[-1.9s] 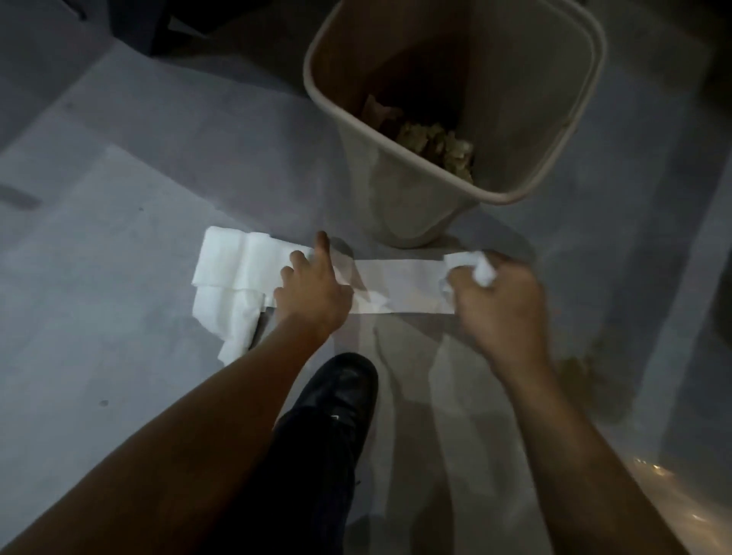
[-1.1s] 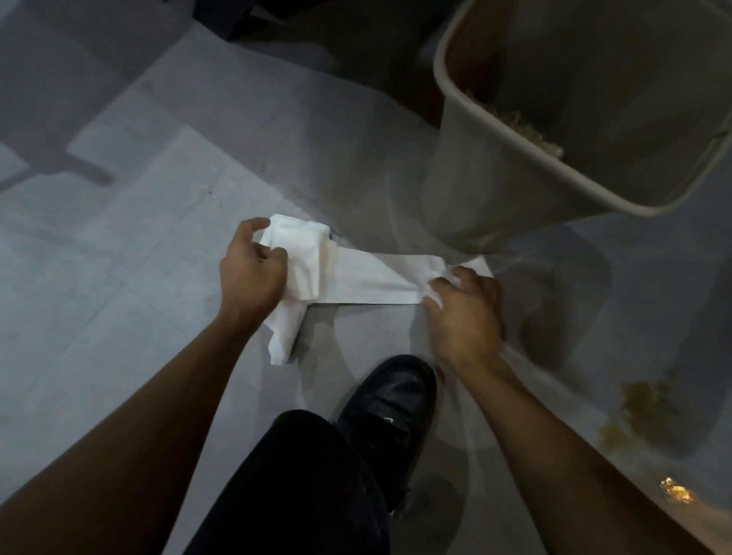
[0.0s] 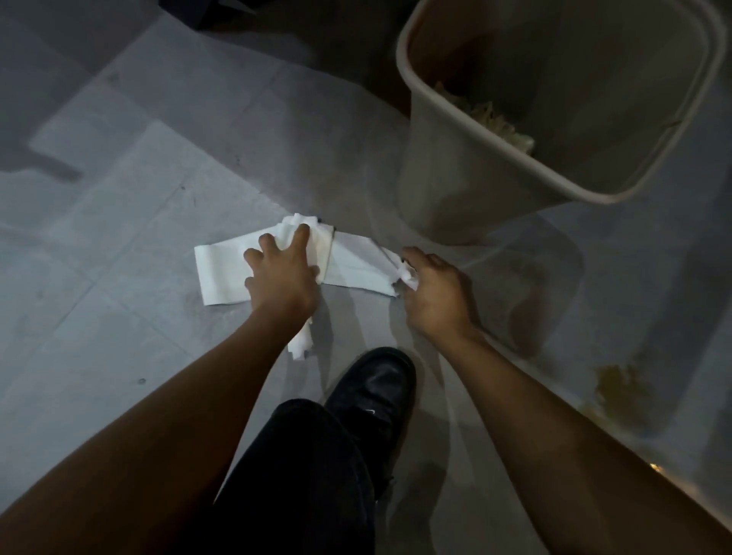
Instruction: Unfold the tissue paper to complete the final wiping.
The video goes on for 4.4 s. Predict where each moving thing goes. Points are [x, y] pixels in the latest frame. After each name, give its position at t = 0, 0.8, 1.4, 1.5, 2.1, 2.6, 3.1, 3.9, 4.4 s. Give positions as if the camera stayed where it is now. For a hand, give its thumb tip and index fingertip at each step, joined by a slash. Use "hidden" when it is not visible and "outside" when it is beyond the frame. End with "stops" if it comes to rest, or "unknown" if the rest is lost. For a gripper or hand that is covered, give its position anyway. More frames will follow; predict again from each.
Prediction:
small crumpled tissue piece: [406, 274] [518, 302] [475, 377] [527, 397] [614, 457] [628, 426] [632, 409] [593, 373] outside
left hand: [312, 265]/[302, 230] [311, 273]/[307, 227] [440, 315]/[456, 285] [460, 335]/[477, 306] [522, 364]/[547, 334] [525, 374]/[548, 337] [514, 365]/[550, 302] [506, 385]/[539, 301] [510, 391]/[541, 302]
right hand: [403, 288]/[404, 268] [514, 299]/[513, 288] [470, 405]/[457, 382] [518, 427]/[508, 399] [584, 470]/[586, 442] [616, 467]/[607, 430] [616, 438]/[615, 403] [571, 412]/[578, 371] [705, 396]/[724, 402]

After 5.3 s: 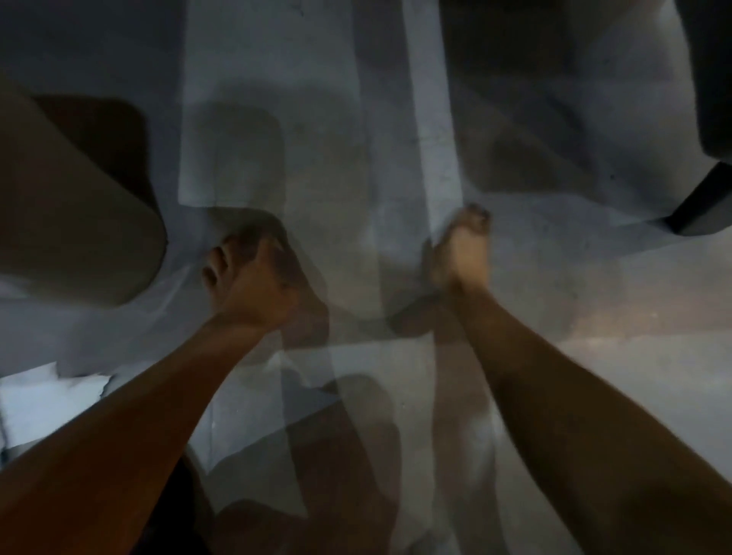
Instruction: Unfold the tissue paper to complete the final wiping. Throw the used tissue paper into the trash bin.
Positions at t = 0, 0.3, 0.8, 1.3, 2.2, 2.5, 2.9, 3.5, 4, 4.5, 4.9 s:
small crumpled tissue piece: hidden hidden [361, 213] [457, 295] [425, 406] [473, 270] [431, 258] [325, 249] [346, 291] [273, 249] outside
left hand: [290, 285]/[269, 239] [288, 300]/[273, 242] [287, 288]/[275, 240] [285, 290]/[274, 241] [280, 310]/[275, 248] [267, 303]/[264, 254] [204, 303]/[193, 265] [181, 328]/[181, 284] [207, 363]/[201, 311] [146, 375]/[158, 351] [47, 413]/[46, 398]

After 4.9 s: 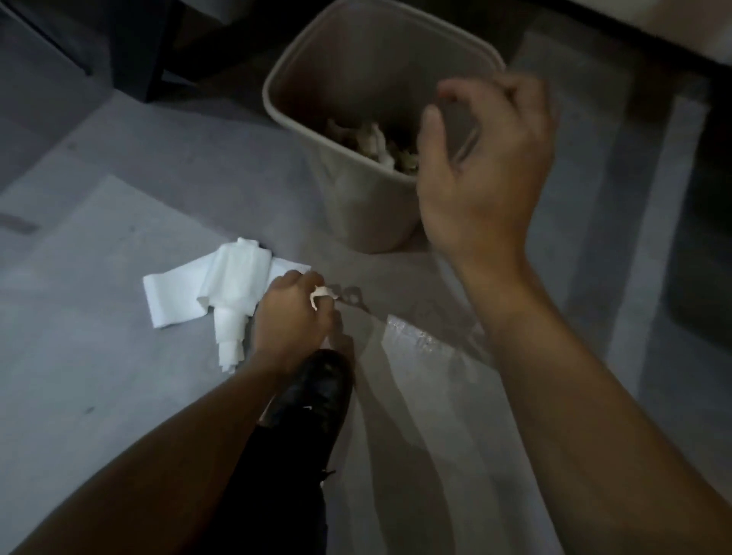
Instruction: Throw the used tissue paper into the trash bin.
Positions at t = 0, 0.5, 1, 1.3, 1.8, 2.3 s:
folded bundle of white tissue paper: [234, 284] [243, 281] [247, 278] [249, 304] [270, 302] [276, 298]
left hand: [323, 295]/[319, 285] [261, 279]/[202, 252] [240, 266]/[241, 250] [236, 300]/[240, 280] [251, 279]/[220, 249] [279, 333]/[288, 262]
right hand: [435, 110]/[442, 97] [295, 290]/[318, 291] [304, 272]/[301, 272] [287, 280]/[292, 279] [312, 294]/[319, 291] [333, 296]/[337, 291]

